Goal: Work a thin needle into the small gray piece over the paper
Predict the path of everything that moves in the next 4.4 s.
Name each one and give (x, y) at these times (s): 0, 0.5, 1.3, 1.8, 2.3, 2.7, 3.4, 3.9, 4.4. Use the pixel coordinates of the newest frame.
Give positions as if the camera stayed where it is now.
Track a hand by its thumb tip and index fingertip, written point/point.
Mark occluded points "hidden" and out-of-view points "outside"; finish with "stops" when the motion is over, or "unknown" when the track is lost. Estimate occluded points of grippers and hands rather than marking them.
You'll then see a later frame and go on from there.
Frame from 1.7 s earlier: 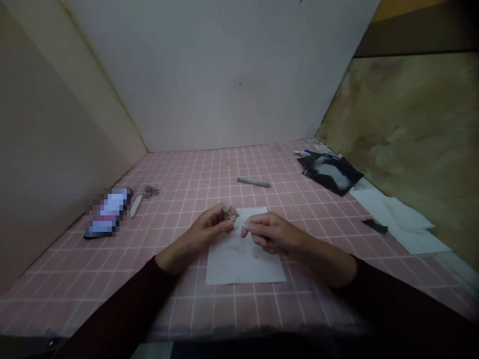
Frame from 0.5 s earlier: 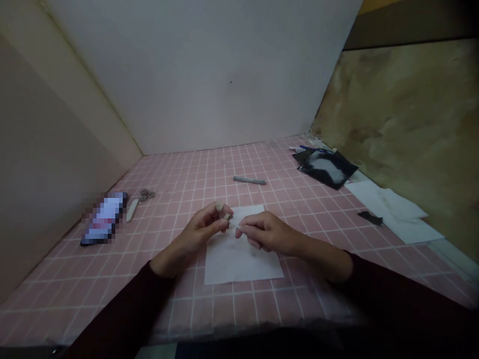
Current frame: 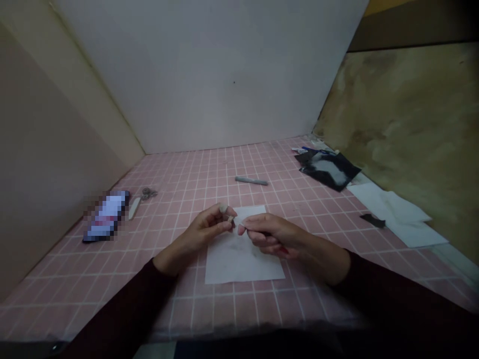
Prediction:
right hand: (244, 224)/(240, 234) (243, 226)/(241, 237) (244, 223)/(242, 233) (244, 231)/(242, 240) (247, 232)/(241, 239) (254, 232)/(245, 235) (244, 227)/(242, 238) (243, 225)/(242, 236) (245, 232)/(241, 240)

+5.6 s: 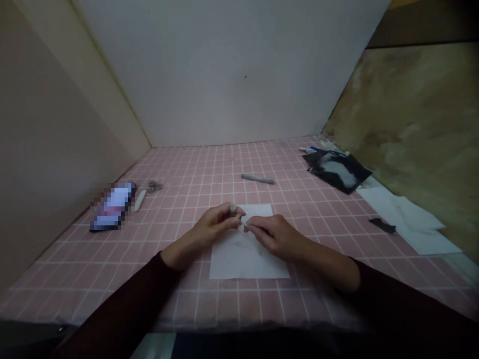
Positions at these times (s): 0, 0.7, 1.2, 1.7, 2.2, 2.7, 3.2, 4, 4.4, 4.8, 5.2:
right hand: (251, 230)/(248, 238) (252, 231)/(248, 238) (251, 222)/(247, 233) (251, 226)/(249, 236) (254, 231)/(247, 235) (250, 227)/(247, 237) (253, 220)/(249, 230) (252, 223)/(247, 234) (251, 226)/(248, 236) (249, 230)/(248, 239) (252, 221)/(249, 233)

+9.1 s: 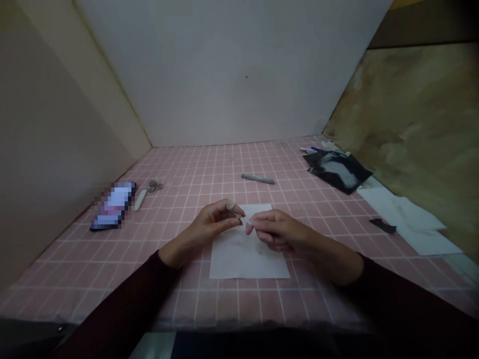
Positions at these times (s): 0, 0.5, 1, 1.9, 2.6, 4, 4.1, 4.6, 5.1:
left hand: (241, 222)/(241, 216) (239, 217)/(239, 214) (240, 219)/(240, 214) (240, 218)/(238, 216) (240, 217)/(238, 215) (240, 218)/(240, 214) (240, 220)/(241, 214) (240, 217)/(240, 213) (233, 212)/(235, 205)

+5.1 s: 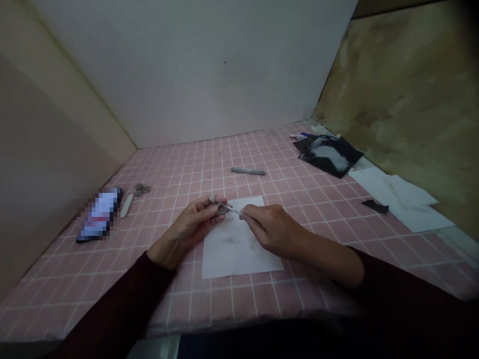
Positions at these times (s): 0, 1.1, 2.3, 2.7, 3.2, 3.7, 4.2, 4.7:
thin metal needle tool: (234, 210) (234, 214) (233, 218) stops
left hand: (220, 209)/(223, 202) (222, 213)/(224, 204) (227, 217)/(228, 209) (228, 215)/(232, 212) (229, 215)/(230, 212) (227, 218)/(229, 211) (228, 218)/(229, 210) (229, 217)/(233, 212)
right hand: (246, 219)/(245, 227) (246, 222)/(245, 228) (239, 219)/(236, 230) (242, 225)/(239, 232) (245, 225)/(242, 232) (239, 219)/(237, 231) (239, 219)/(237, 232) (240, 227)/(242, 235)

